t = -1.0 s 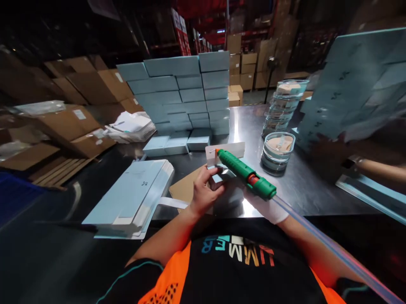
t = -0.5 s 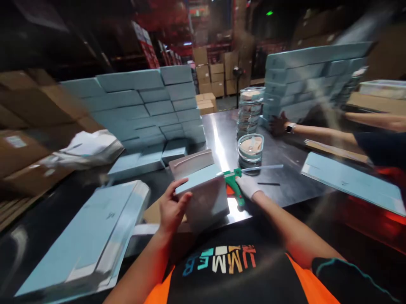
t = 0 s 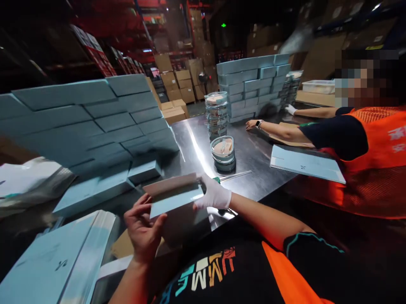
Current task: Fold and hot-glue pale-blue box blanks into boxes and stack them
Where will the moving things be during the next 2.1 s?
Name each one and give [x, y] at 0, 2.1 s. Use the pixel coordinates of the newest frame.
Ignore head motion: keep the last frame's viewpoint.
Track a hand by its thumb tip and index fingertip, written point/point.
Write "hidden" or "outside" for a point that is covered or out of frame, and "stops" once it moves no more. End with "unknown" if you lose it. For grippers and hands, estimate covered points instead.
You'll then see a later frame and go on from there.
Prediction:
pale-blue cardboard box: [179, 211] [177, 219]
left hand: [166, 212]/[152, 202] [175, 239]/[179, 215]
right hand: [186, 206]/[186, 179] [178, 222]/[177, 192]

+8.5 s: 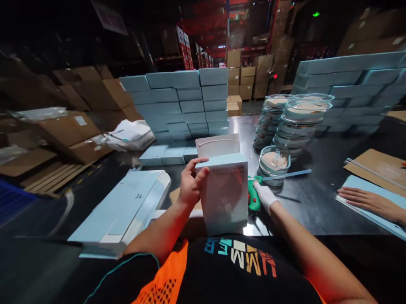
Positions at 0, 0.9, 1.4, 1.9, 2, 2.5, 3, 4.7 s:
green hot glue gun: [254, 193] [256, 202] [257, 207] [257, 207] [257, 207] [257, 207] hidden hidden
pale-blue cardboard box: [223, 191] [229, 186] [233, 123] [275, 158] [271, 155] [231, 191] [221, 186] [216, 189]
lidded glass dish: [275, 161] [275, 161] [274, 161] [305, 163] [314, 153] [266, 181] [224, 181] hidden
left hand: [209, 167]/[207, 162] [231, 191]/[235, 176] [226, 157]/[226, 160] [254, 175]/[255, 174] [251, 175]/[252, 173] [223, 204]/[215, 182] [213, 201]/[207, 185] [212, 191]/[202, 180]
right hand: [251, 176]/[255, 188] [242, 190]/[234, 179] [275, 168]/[274, 169] [311, 159]/[303, 159] [329, 153]/[321, 154] [277, 168]/[273, 164] [231, 191]/[230, 179] unknown

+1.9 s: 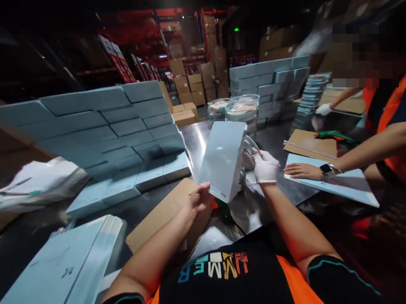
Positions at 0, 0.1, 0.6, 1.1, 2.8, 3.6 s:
green hot glue gun: [223, 208] [223, 208] [223, 208] hidden hidden [203, 223]
pale-blue cardboard box: [222, 160] [217, 159] [193, 207] [172, 212] [169, 216] [174, 220]
lidded glass dish: [250, 155] [253, 145] [209, 192] [180, 201] hidden hidden
left hand: [210, 183]/[213, 179] [207, 184]/[210, 180] [189, 223]/[176, 203] [171, 229]/[162, 214] [166, 220]/[153, 210] [163, 228]/[158, 215]
right hand: [252, 151]/[248, 151] [262, 142]/[259, 144] [211, 178]/[212, 173] [185, 212]/[186, 196] unknown

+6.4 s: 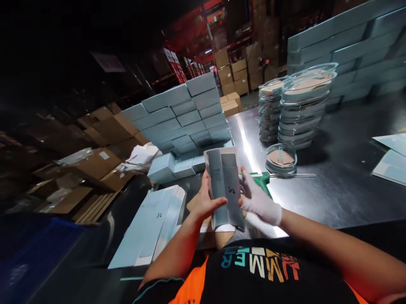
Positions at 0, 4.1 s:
right hand: [236, 191]/[237, 163] [259, 169]/[260, 175]

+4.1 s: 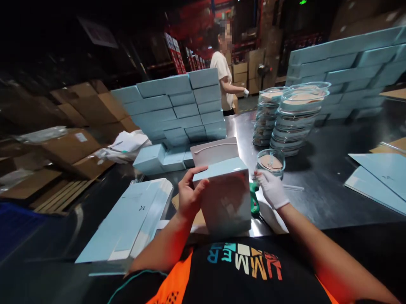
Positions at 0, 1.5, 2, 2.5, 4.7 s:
pale-blue cardboard box: hidden [219, 183] [229, 195] [225, 197] [233, 185]
lidded glass dish: [271, 163] [288, 158] [231, 185] hidden hidden
right hand: [251, 170]/[251, 176] [309, 146]/[309, 148] [253, 209]/[253, 181] [245, 184]/[245, 170] unknown

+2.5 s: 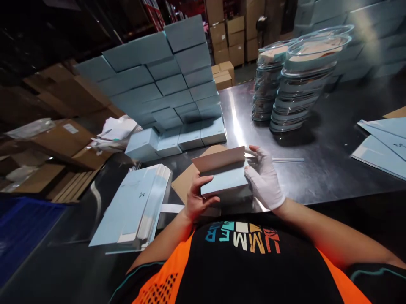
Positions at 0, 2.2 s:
pale-blue cardboard box: [223, 179] [231, 166]
left hand: [215, 198]/[205, 179] [218, 164]/[215, 153]

